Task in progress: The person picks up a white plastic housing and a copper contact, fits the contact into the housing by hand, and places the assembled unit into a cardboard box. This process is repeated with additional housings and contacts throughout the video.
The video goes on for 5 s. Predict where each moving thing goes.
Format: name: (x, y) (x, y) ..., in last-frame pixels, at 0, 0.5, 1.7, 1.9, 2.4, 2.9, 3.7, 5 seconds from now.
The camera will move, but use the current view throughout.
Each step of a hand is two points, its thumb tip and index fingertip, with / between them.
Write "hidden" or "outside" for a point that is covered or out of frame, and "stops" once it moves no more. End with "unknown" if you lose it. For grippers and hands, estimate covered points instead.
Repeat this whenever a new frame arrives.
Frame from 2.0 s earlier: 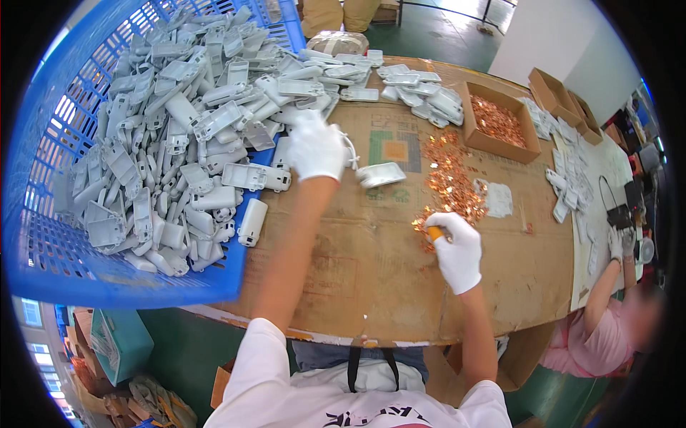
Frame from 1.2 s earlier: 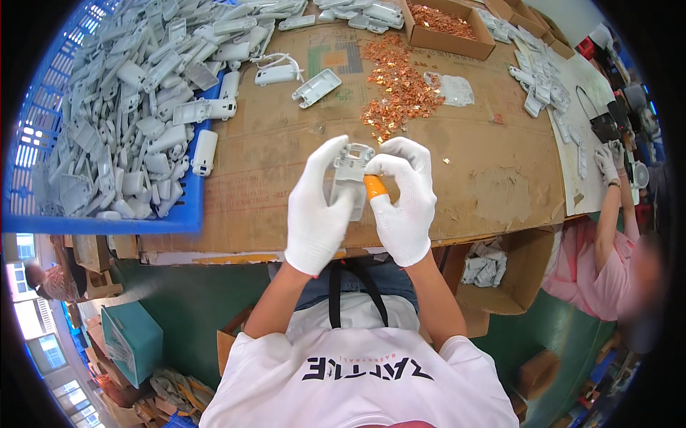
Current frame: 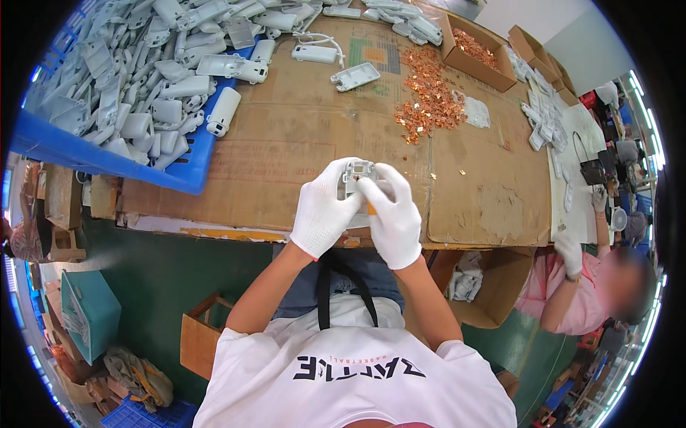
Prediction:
white plastic housing: (358, 187) (360, 188) (465, 148) (548, 146) hidden hidden hidden hidden
white plastic housing: (223, 111) (223, 111) (223, 111) (234, 109) (261, 105) (329, 148) (355, 157) (376, 203)
left hand: (359, 189)/(357, 163) (363, 188)/(361, 164) (368, 170)/(367, 120) (241, 119)/(228, 83) (264, 109)/(264, 114) (323, 146)/(326, 138) (356, 151)/(354, 129) (372, 198)/(376, 166)
right hand: (371, 202)/(362, 180) (364, 207)/(357, 180) (462, 164)/(462, 143) (537, 154)/(546, 144) (450, 135)/(447, 125) (453, 120)/(450, 118) (367, 156)/(361, 153) (372, 189)/(375, 175)

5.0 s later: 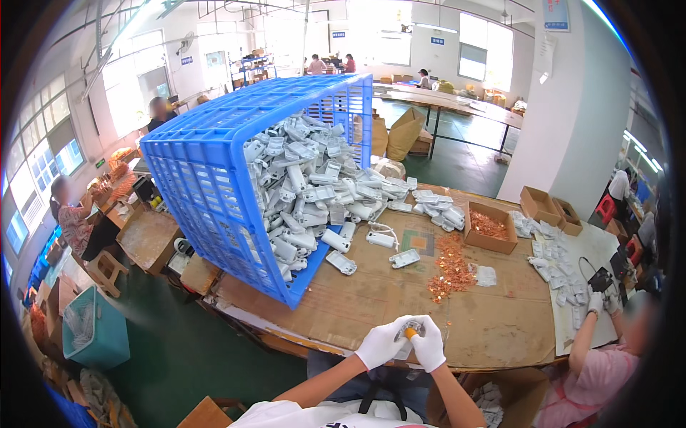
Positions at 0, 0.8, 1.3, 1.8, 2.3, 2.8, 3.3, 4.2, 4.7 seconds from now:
white plastic housing: (407, 337) (422, 311) (451, 290) (542, 283) hidden hidden hidden hidden hidden
white plastic housing: (341, 262) (341, 262) (341, 262) (344, 259) (359, 280) (390, 305) (419, 302) (424, 327) (415, 321)
left hand: (405, 336)/(410, 316) (417, 316)/(419, 297) (438, 303)/(440, 287) (349, 281)/(350, 256) (362, 309)/(365, 291) (382, 301)/(389, 294) (415, 307)/(416, 285) (422, 335)/(425, 315) (411, 327)/(415, 308)
right hand: (406, 332)/(410, 322) (423, 326)/(420, 312) (428, 323)/(435, 294) (537, 298)/(546, 284) (476, 297)/(473, 285) (478, 301)/(480, 294) (453, 302)/(454, 294) (421, 326)/(421, 322) (417, 345)/(415, 322)

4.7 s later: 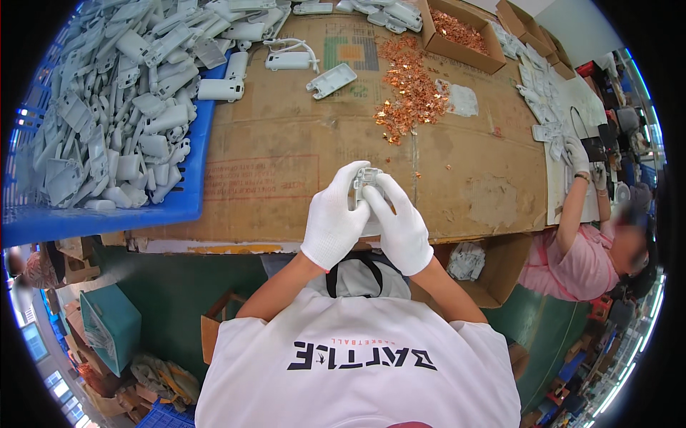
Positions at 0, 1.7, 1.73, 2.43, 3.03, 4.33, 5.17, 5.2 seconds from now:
white plastic housing: (367, 195) (542, 118) (542, 116) hidden hidden hidden hidden hidden
white plastic housing: (220, 90) (220, 90) (220, 90) (289, 132) (329, 178) (351, 187) (343, 308) (342, 309)
left hand: (362, 196)/(363, 163) (296, 89)/(311, 62) (273, 92)/(287, 67) (287, 137)/(282, 110) (331, 171)/(322, 144) (349, 188)/(348, 167) (341, 312)/(336, 300) (341, 315)/(335, 303)
right hand: (376, 215)/(368, 187) (526, 119)/(535, 117) (527, 118)/(537, 116) (417, 141)/(413, 138) (426, 142)/(422, 139) (397, 161)/(395, 153) (343, 301)/(343, 292) (343, 306)/(343, 296)

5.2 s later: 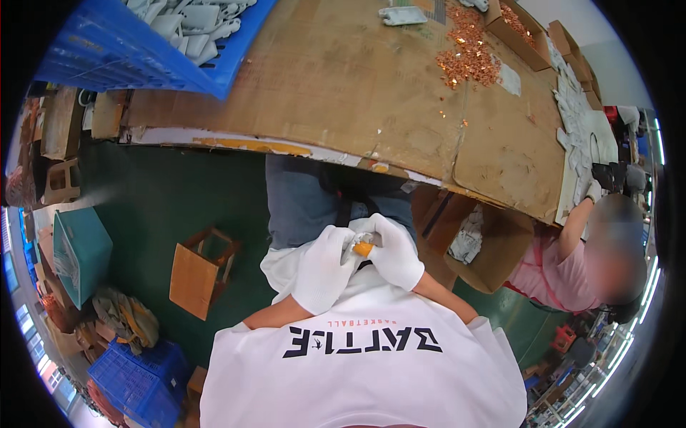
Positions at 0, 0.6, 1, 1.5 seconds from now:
white plastic housing: (361, 245) (355, 212) (382, 191) (458, 117)
left hand: (355, 255)/(352, 239) (353, 218)/(354, 181) (381, 205)/(378, 170) (438, 158)/(443, 118)
right hand: (357, 246)/(359, 235) (370, 230)/(358, 207) (393, 225)/(381, 194) (417, 174)/(437, 127)

